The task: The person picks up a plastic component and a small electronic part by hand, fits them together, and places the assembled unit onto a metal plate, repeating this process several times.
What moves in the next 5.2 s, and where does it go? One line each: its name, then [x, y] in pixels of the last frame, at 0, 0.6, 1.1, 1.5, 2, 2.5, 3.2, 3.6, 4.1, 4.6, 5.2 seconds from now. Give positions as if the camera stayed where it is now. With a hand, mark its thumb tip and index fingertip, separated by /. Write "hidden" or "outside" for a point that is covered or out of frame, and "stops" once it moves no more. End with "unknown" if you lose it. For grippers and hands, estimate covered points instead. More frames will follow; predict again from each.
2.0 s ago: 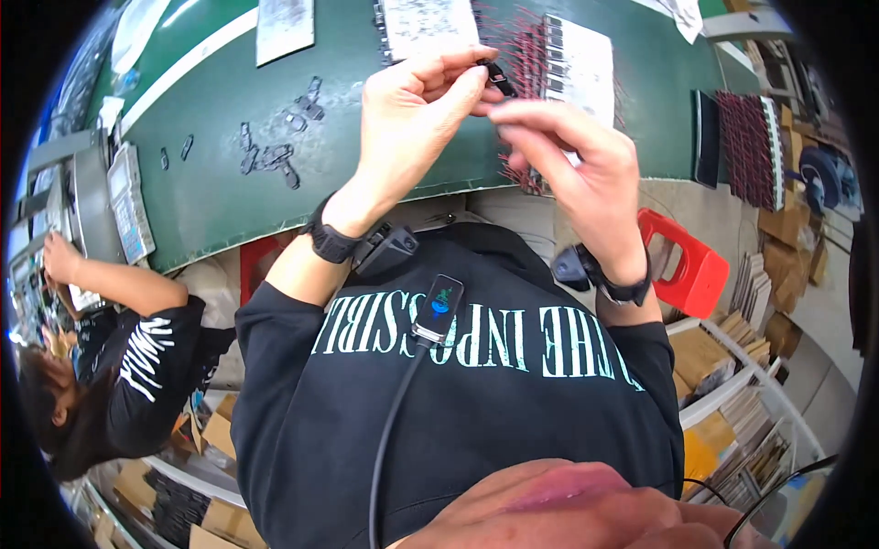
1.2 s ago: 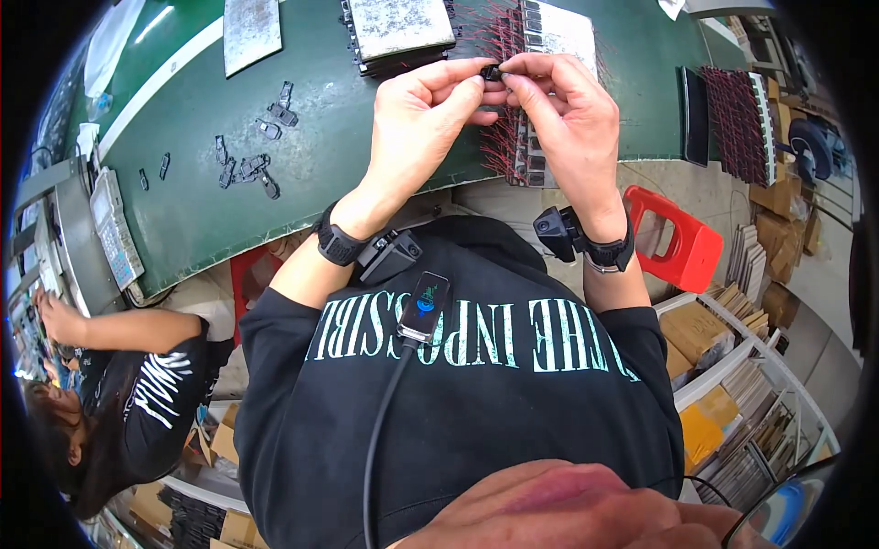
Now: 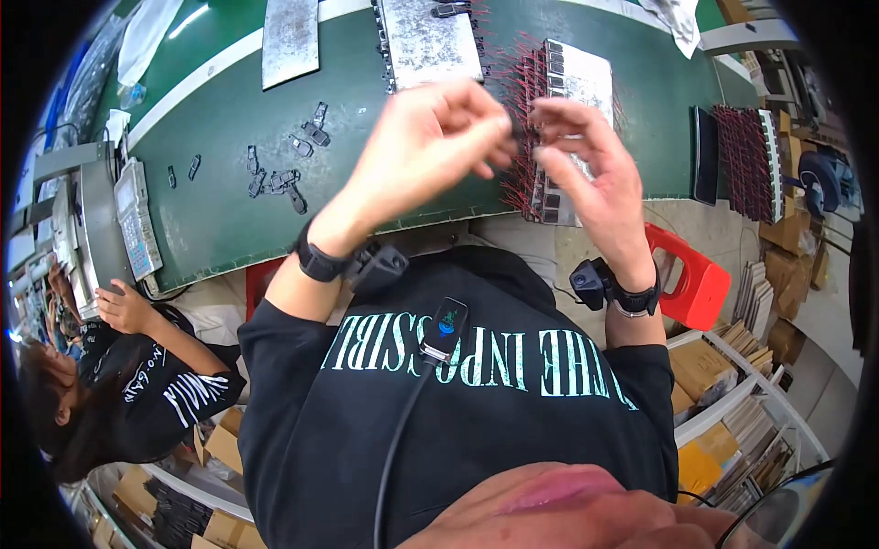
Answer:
black plastic housing: [514, 126] [464, 38] outside stops
black plastic housing: hidden hidden hidden [319, 107] [459, 99] [496, 92] [493, 91] [493, 94] [420, 11] outside hidden
small black wired electronic part: [516, 128] [482, 60] [457, 19] [457, 19] [457, 19] [457, 19] hidden hidden hidden hidden hidden
small black wired electronic part: hidden [593, 198] [607, 190] [614, 181] [540, 150] [512, 90] [497, 88] [496, 92] [428, 11] outside hidden
left hand: [510, 131]/[508, 135] [447, 30]/[428, 25] [368, 23]/[350, 15] [318, 111]/[306, 109] [448, 116]/[444, 97] [482, 105]/[493, 77] [483, 97]/[496, 72] [482, 95]/[498, 74] [407, 11]/outside [416, 9]/[407, 2] outside
right hand: [539, 155]/[536, 123] [602, 226]/[599, 205] [619, 202]/[615, 185] [622, 196]/[622, 182] [558, 159]/[552, 140] [533, 112]/[524, 95] [519, 85]/[512, 74] [504, 100]/[501, 79] [563, 90]/[552, 35] [615, 155]/[609, 138] [591, 139]/[580, 119]

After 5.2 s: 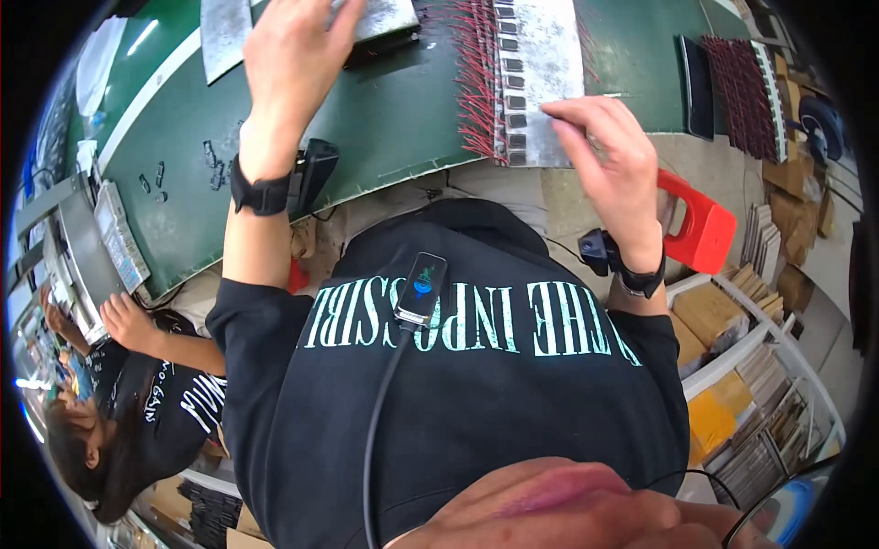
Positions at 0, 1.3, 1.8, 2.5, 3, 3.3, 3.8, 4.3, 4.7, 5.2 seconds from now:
black plastic housing: hidden [283, 120] [280, 102] [473, 72] [486, 64] [488, 64] [486, 59] [485, 66] [496, 69] [412, 9]
small black wired electronic part: hidden outside outside [523, 67] [499, 47] [542, 38] [491, 58] [489, 66] [498, 69] [420, 7]
left hand: outside [257, 137]/[258, 129] [265, 118]/[262, 105] [468, 80]/[474, 64] [468, 57]/[480, 44] [463, 60]/[468, 50] [463, 62]/[472, 48] [463, 72]/[473, 57] [476, 77]/[485, 61] [386, 22]/[377, 9]
right hand: [567, 124]/[556, 106] outside outside [547, 77]/[534, 51] [511, 37]/[501, 30] [546, 49]/[531, 36] [509, 62]/[502, 48] [510, 66]/[502, 50] [506, 73]/[494, 51] [557, 9]/outside

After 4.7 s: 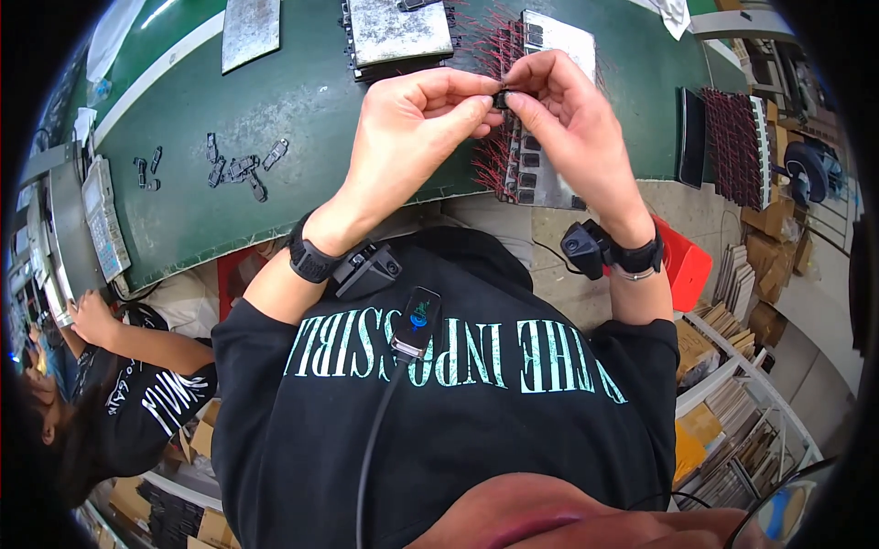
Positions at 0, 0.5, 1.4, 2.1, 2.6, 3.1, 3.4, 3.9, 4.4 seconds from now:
black plastic housing: [500, 99] [425, 27] outside stops
black plastic housing: hidden hidden hidden outside outside outside [451, 5] [450, 12] [460, 19]
small black wired electronic part: [503, 99] [434, 28] outside stops
small black wired electronic part: hidden [538, 33] [594, 15] outside outside outside outside [448, 2] [459, 12]
left hand: [483, 100]/[494, 86] [401, 35]/[394, 20] [258, 142]/[251, 135] outside outside outside outside outside outside
right hand: [513, 100]/[504, 77] [571, 42]/[560, 24] [595, 15]/[582, 1] outside outside outside outside outside [456, 1]/outside

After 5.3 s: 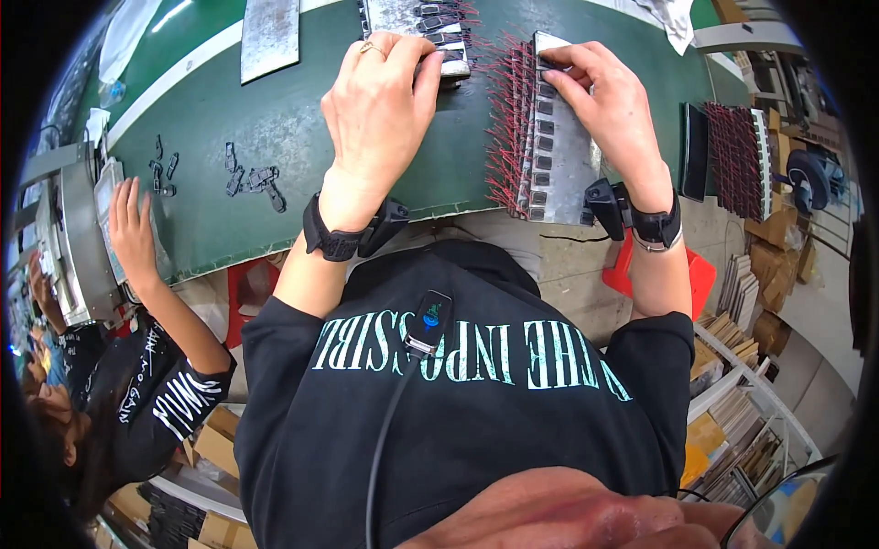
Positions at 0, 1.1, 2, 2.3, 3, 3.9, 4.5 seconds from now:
black plastic housing: [450, 55] [496, 57] stops
black plastic housing: hidden [299, 157] [432, 112] [588, 173] [550, 145] hidden hidden
small black wired electronic part: [457, 55] [503, 55] [503, 55] [503, 55] [503, 55] hidden hidden
small black wired electronic part: [547, 63] [648, 108] [617, 180] [604, 182] [560, 148] hidden hidden
left hand: [433, 59]/[426, 52] [300, 162]/[295, 153] [412, 138]/[412, 114] [557, 173]/[574, 150] [538, 156]/[537, 124] [498, 112]/[498, 71] [516, 102]/[487, 30]
right hand: [555, 73]/[550, 53] [657, 113]/[643, 88] [619, 178]/[614, 161] [599, 185]/[595, 169] [565, 148]/[559, 134] [608, 164]/[607, 140] [592, 173]/[590, 153]

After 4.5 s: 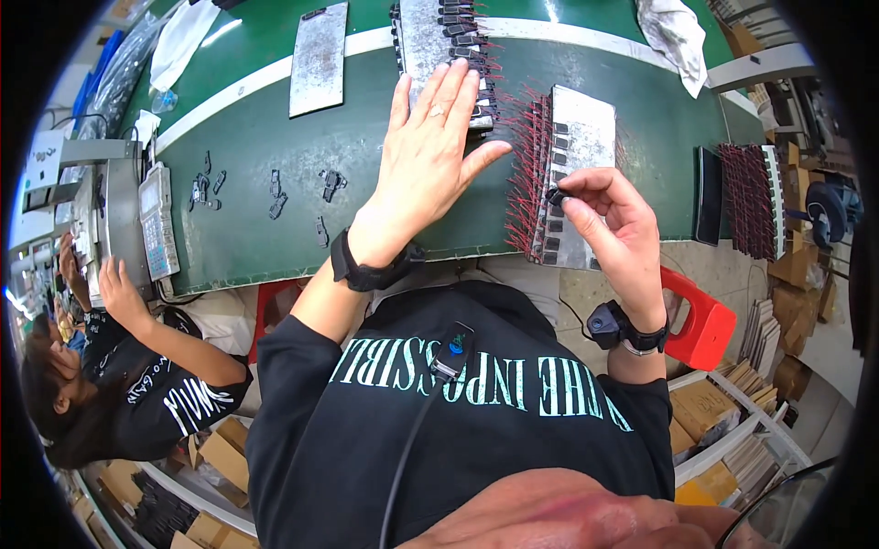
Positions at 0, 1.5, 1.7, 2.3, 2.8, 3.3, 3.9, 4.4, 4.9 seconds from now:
black plastic housing: [334, 180] [334, 180] [334, 180] [334, 180] [334, 180] [302, 163] [457, 73] [477, 78] [480, 87]
small black wired electronic part: [555, 196] [562, 186] [546, 172] [422, 0] hidden hidden hidden hidden hidden
small black wired electronic part: hidden hidden hidden [570, 134] [584, 129] [552, 99] [461, 81] [481, 78] [483, 86]
left hand: [501, 144]/[471, 78] [546, 177]/[545, 146] [536, 183]/[536, 171] outside/[416, 2] [330, 61]/[327, 53] [308, 163]/[297, 162] [439, 71]/[451, 63] [454, 73]/[472, 68] [466, 85]/[479, 75]
right hand: [568, 207]/[566, 187] [566, 202]/[571, 167] [549, 188]/[553, 148] [586, 139]/[581, 125] [590, 129]/[587, 114] [560, 101]/[554, 89] [470, 93]/[469, 77] [493, 78]/[492, 76] [496, 88]/[494, 82]

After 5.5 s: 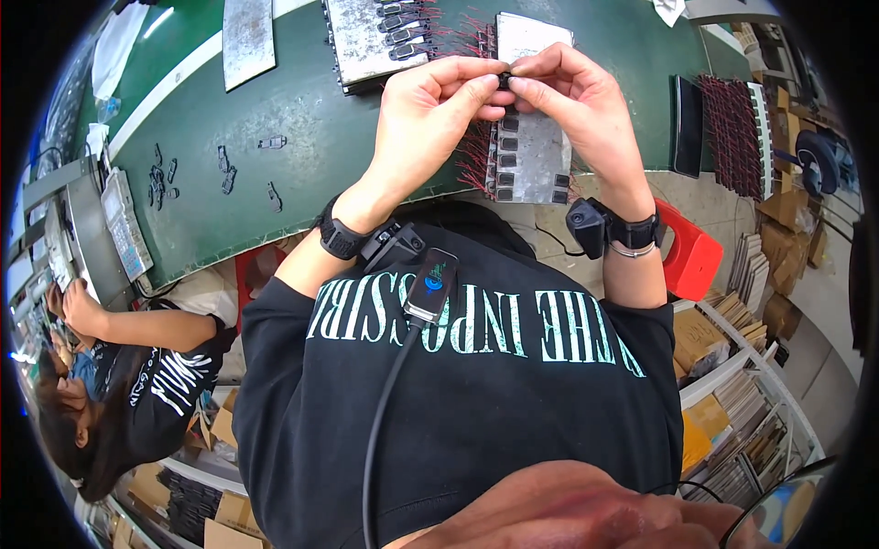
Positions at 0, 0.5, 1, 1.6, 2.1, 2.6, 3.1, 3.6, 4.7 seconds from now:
black plastic housing: [503, 81] [494, 92] outside hidden hidden hidden hidden hidden hidden
black plastic housing: [272, 143] [272, 143] hidden hidden [275, 139] [479, 45] [486, 56] [490, 61] [480, 75]
small black wired electronic part: [507, 81] [495, 92] outside hidden hidden hidden hidden hidden hidden
small black wired electronic part: hidden hidden [516, 73] [515, 75] [537, 58] [491, 57] [491, 57] [494, 61] [483, 75]
left hand: [489, 80]/[502, 66] [484, 89]/[494, 78] outside [259, 10]/[255, 12] [266, 143]/[271, 127] [463, 46]/[476, 24] [470, 57]/[487, 41] [476, 63]/[495, 46] [472, 77]/[484, 65]
right hand: [523, 80]/[522, 73] [502, 91]/[501, 73] [529, 78]/[524, 57] [524, 73]/[526, 61] [539, 57]/[529, 43] [508, 71]/[506, 52] [509, 63]/[502, 49] [516, 69]/[507, 55] [492, 85]/[492, 61]

